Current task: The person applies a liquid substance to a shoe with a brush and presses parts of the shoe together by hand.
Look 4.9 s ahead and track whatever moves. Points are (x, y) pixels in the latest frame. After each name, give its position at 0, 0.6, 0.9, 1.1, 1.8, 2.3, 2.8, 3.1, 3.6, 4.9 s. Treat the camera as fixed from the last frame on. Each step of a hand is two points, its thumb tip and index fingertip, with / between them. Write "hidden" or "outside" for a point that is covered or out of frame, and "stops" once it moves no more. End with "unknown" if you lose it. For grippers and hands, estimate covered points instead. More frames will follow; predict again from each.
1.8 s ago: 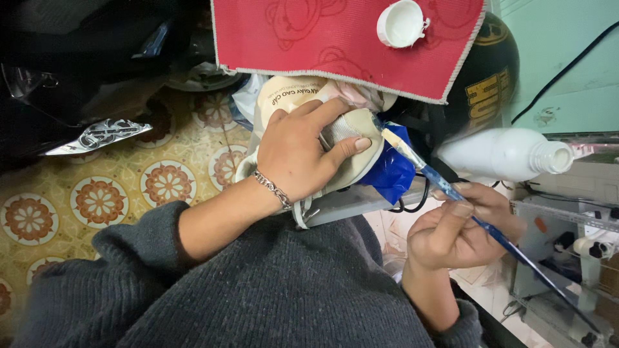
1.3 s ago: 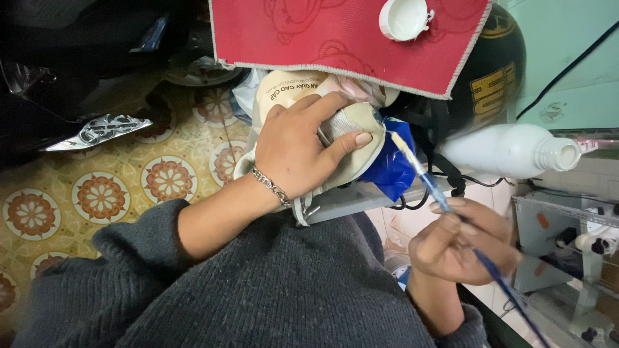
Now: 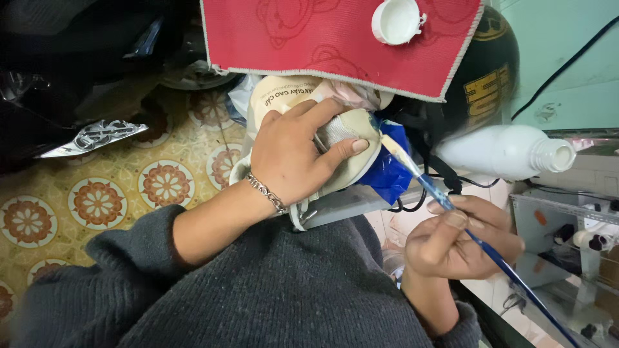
blue-handled paintbrush: (479, 242) (474, 238) (474, 234) (482, 240) (506, 241) (561, 293) outside outside outside outside
beige and white New Balance sneaker: (323, 158) (323, 156) (324, 157) (325, 158) (322, 164) (340, 32) outside hidden hidden hidden
right hand: (462, 210)/(466, 217) (455, 205)/(455, 212) (455, 199)/(447, 203) (462, 206)/(464, 218) (486, 206)/(488, 216) (570, 275)/(577, 294) outside outside outside outside

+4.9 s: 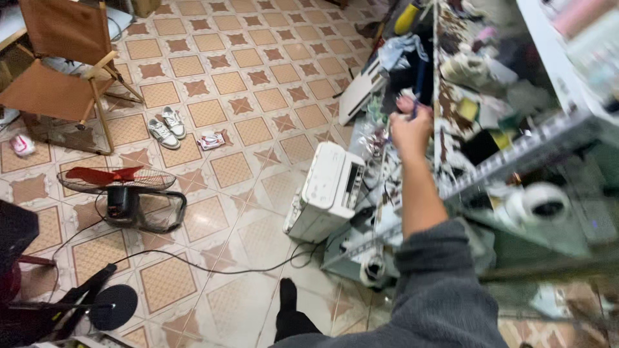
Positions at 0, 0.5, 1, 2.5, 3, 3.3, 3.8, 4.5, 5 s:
right hand: (394, 114)/(405, 113) (441, 70)/(475, 62) unknown

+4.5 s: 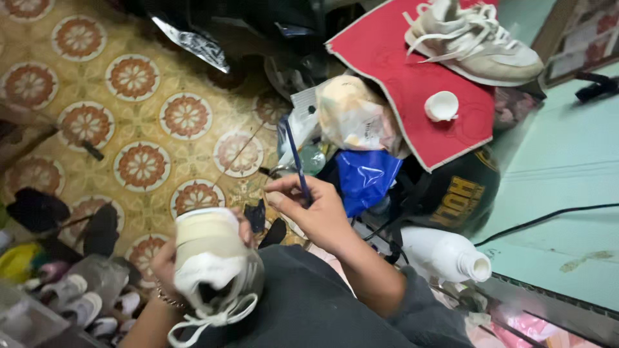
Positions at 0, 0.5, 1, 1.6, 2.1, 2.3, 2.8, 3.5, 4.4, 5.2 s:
blue-handled paintbrush: (300, 174) (432, 9) (433, 128) (436, 329) (342, 228) (329, 226) (306, 281) (423, 217) (442, 222) (372, 126)
beige and white New Balance sneaker: (474, 46) (474, 46) outside (403, 260) (360, 194) (346, 155) (344, 226) (457, 185) (451, 187) (451, 164)
beige and white New Balance sneaker: (215, 266) (299, 148) (317, 17) (412, 28) outside outside outside (412, 6) outside (360, 57)
left hand: (180, 232)/(241, 214) (278, 185)/(298, 120) (311, 8)/(323, 9) (413, 9)/(411, 11) (301, 90)/(375, 57) (288, 94)/(355, 52) (271, 83)/(342, 54) (388, 51)/(380, 31) (328, 64)/(333, 50) (309, 123)/(324, 77)
right hand: (273, 196)/(270, 190) (417, 40)/(442, 21) (504, 7)/(543, 9) (396, 266)/(409, 278) (325, 181)/(359, 195) (310, 175)/(342, 186) (316, 229)/(330, 247) (428, 230)/(432, 195) (423, 199)/(441, 197) (346, 115)/(328, 122)

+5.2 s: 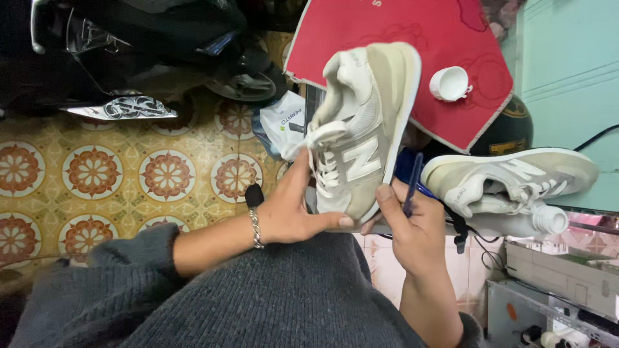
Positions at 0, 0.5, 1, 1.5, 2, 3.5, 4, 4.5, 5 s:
blue-handled paintbrush: (412, 189) (380, 218) (385, 217) (400, 224) (560, 186) (566, 120) (518, 191) (471, 242) (464, 248)
beige and white New Balance sneaker: (366, 133) (329, 184) (332, 182) (336, 186) (337, 190) (341, 187) (339, 184) (344, 188) (347, 189)
left hand: (351, 220)/(324, 147) (336, 221)/(283, 150) (341, 201)/(313, 184) (345, 194)/(335, 177) (350, 200)/(322, 188) (352, 205)/(334, 181) (349, 204)/(331, 181) (352, 214)/(330, 193) (356, 216)/(334, 196)
right hand: (378, 188)/(364, 202) (366, 215)/(360, 200) (367, 215)/(365, 206) (378, 221)/(380, 206) (608, 188)/(587, 191) (570, 101)/(578, 113) (544, 182)/(525, 184) (440, 228)/(466, 238) (432, 229)/(450, 244)

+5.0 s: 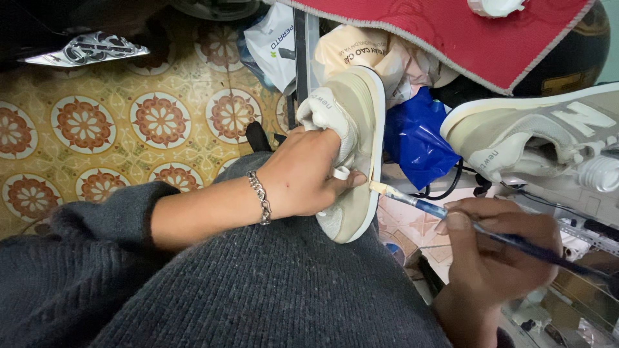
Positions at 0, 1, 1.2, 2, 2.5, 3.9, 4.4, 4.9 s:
blue-handled paintbrush: (493, 233) (504, 219) (504, 215) (507, 208) (506, 212) (535, 244) (592, 194) outside
left hand: (360, 179)/(334, 156) (360, 176)/(330, 153) (360, 177)/(327, 154) (358, 177)/(328, 151) (358, 176)/(326, 151) (366, 170)/(319, 153) (367, 179)/(332, 152) (363, 184)/(337, 142)
right hand: (454, 205)/(477, 228) (460, 202)/(490, 220) (458, 198)/(486, 214) (464, 188)/(492, 209) (466, 188)/(495, 213) (506, 214)/(504, 212) outside/(618, 189) (594, 25)/outside

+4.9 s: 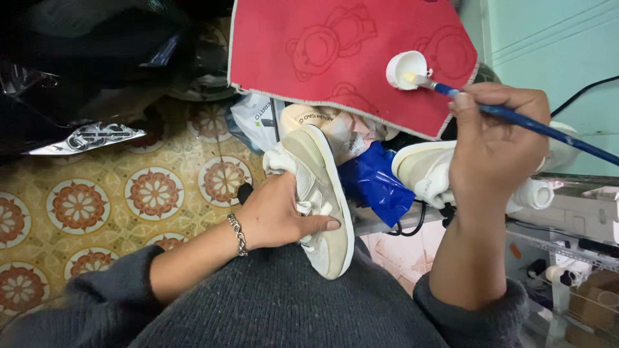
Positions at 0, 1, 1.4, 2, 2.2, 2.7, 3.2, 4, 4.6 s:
blue-handled paintbrush: (513, 116) (524, 131) (465, 225) (450, 227) (453, 234) (450, 229) (450, 220) (474, 260) (359, 257)
left hand: (334, 226)/(309, 193) (329, 219)/(308, 187) (327, 222)/(312, 180) (328, 222)/(308, 186) (329, 222)/(308, 184) (329, 222)/(307, 186) (331, 221)/(306, 186) (336, 223)/(299, 193) (339, 222)/(301, 189)
right hand: (461, 91)/(484, 96) (518, 118)/(530, 123) (443, 213)/(465, 223) (413, 219)/(436, 230) (418, 222)/(444, 235) (423, 211)/(446, 225) (421, 195)/(424, 213) (486, 238)/(474, 242) (370, 251)/(359, 239)

